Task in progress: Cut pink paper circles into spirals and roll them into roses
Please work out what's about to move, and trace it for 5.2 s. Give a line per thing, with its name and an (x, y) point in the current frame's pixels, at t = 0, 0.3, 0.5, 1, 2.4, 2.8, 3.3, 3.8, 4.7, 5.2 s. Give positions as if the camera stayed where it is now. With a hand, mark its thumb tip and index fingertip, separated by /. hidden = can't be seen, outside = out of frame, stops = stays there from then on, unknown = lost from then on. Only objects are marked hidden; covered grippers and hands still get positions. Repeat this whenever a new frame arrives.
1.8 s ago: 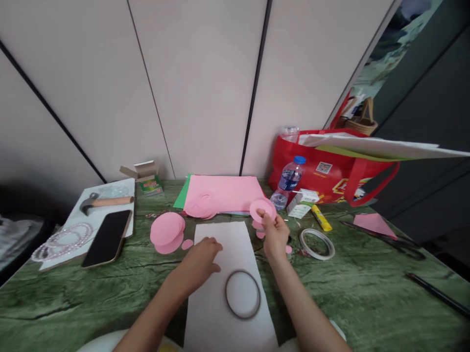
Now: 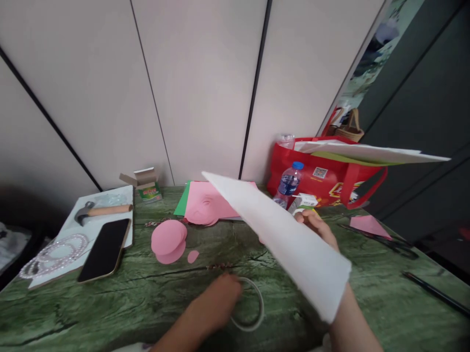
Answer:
white paper sheet: (285, 240) (264, 273) (266, 288) (249, 301) (237, 279) stops
thin dark tape ring: (247, 304) (202, 283) (185, 256) (206, 251) (213, 235) (227, 249) stops
pink paper spiral: hidden hidden (270, 224) (270, 224) (270, 224) (265, 221) (228, 245) (229, 248) (229, 239) (228, 247)
left hand: (228, 295)/(237, 303) (195, 259)/(204, 257) (177, 245)/(182, 239) (194, 249)/(198, 240) (204, 237)/(205, 231) (216, 242)/(216, 234) (216, 230)/(225, 228) (224, 243)/(224, 235) (216, 237)/(220, 236) (216, 238)/(219, 235)
right hand: (308, 216)/(292, 218) (291, 252)/(283, 231) (283, 263)/(276, 244) (271, 281)/(262, 260) (260, 244)/(256, 240) (273, 222)/(273, 223) (243, 238)/(239, 235) (242, 241)/(237, 236) (238, 245)/(242, 247) (240, 252)/(237, 245)

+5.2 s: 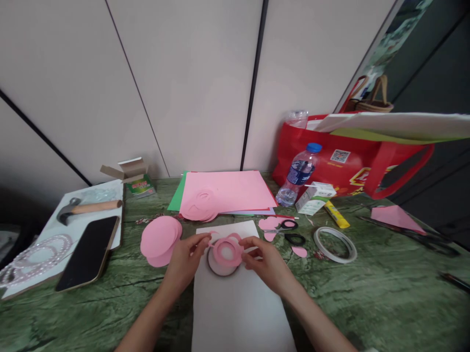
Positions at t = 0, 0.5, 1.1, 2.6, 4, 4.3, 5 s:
pink paper spiral: (226, 251) (230, 243) (224, 251) (227, 266) (231, 285) (230, 282) (232, 279)
left hand: (212, 240)/(216, 236) (207, 240)/(211, 229) (219, 245)/(217, 231) (227, 255)/(232, 257) (235, 257)/(227, 262) stops
right hand: (242, 255)/(238, 247) (244, 243)/(245, 240) (243, 245)/(236, 241) (241, 250)/(237, 244) (235, 269)/(233, 256) (235, 267)/(231, 255) (236, 264)/(232, 258)

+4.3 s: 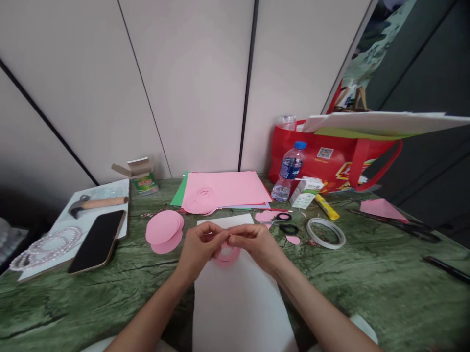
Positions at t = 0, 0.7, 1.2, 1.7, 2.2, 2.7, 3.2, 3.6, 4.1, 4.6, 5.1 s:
left hand: (231, 231)/(224, 238) (229, 231)/(224, 236) (230, 238)/(227, 241) (230, 238)/(226, 245) (224, 230)/(224, 240) (230, 234)/(230, 239) (230, 235)/(227, 239) (230, 235)/(226, 243) (225, 233)/(223, 240) (231, 238)/(227, 240) (232, 241)/(228, 246)

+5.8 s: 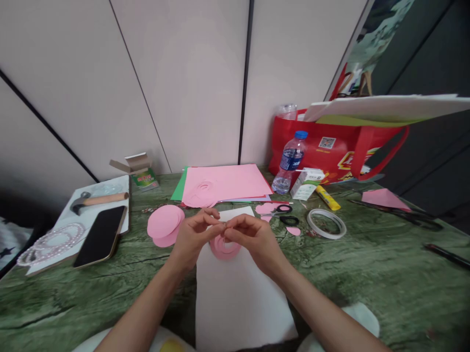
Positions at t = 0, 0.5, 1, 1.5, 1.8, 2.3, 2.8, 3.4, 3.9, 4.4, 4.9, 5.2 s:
left hand: (223, 227)/(222, 230) (227, 232)/(227, 235) (227, 228)/(225, 232) (221, 220)/(220, 228) (225, 226)/(224, 227) (227, 229)/(226, 230) (227, 229)/(224, 235) (226, 228)/(224, 227) (218, 218)/(216, 218) (218, 216)/(217, 222) (226, 224)/(226, 228) (215, 218)/(216, 224)
right hand: (226, 232)/(228, 230) (222, 238)/(229, 238) (226, 229)/(228, 236) (228, 225)/(226, 228) (226, 228)/(228, 229) (224, 234)/(229, 234) (229, 228)/(230, 236) (233, 222)/(233, 220) (240, 214)/(238, 224) (244, 216)/(244, 216) (234, 221)/(231, 215) (237, 216)/(233, 217)

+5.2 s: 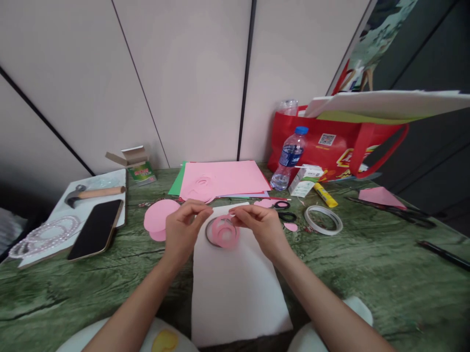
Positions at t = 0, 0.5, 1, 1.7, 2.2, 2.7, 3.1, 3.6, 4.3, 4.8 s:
left hand: (213, 211)/(214, 218) (228, 219)/(227, 226) (228, 219)/(223, 221) (225, 218)/(220, 225) (226, 219)/(221, 226) (226, 219)/(225, 226) (225, 218)/(224, 225) (225, 217)/(224, 224) (225, 219)/(226, 225) (228, 222)/(232, 230)
right hand: (235, 210)/(231, 211) (235, 211)/(229, 211) (232, 215)/(227, 215) (229, 219)/(223, 216) (228, 219)/(224, 216) (230, 220)/(231, 218) (232, 219)/(231, 205) (234, 216)/(231, 205) (233, 220)/(235, 202) (228, 226)/(235, 206)

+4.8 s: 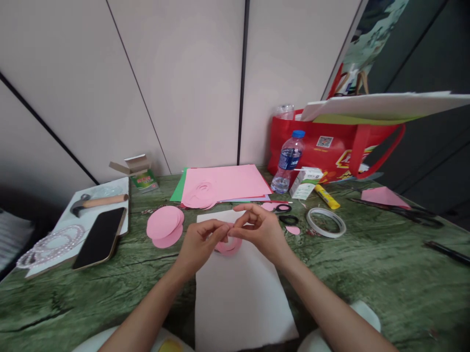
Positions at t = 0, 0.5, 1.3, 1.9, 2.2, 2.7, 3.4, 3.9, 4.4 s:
left hand: (229, 227)/(233, 235) (230, 232)/(234, 246) (240, 251)/(233, 268) (227, 224)/(221, 242) (229, 228)/(235, 227) (227, 225)/(231, 233) (227, 225)/(230, 235) (227, 225)/(230, 235) (227, 224)/(231, 231)
right hand: (229, 232)/(235, 211) (229, 236)/(237, 218) (224, 274)/(223, 230) (227, 231)/(223, 227) (236, 224)/(226, 224) (239, 216)/(242, 218) (236, 222)/(241, 220) (238, 219)/(239, 219) (236, 221)/(237, 216)

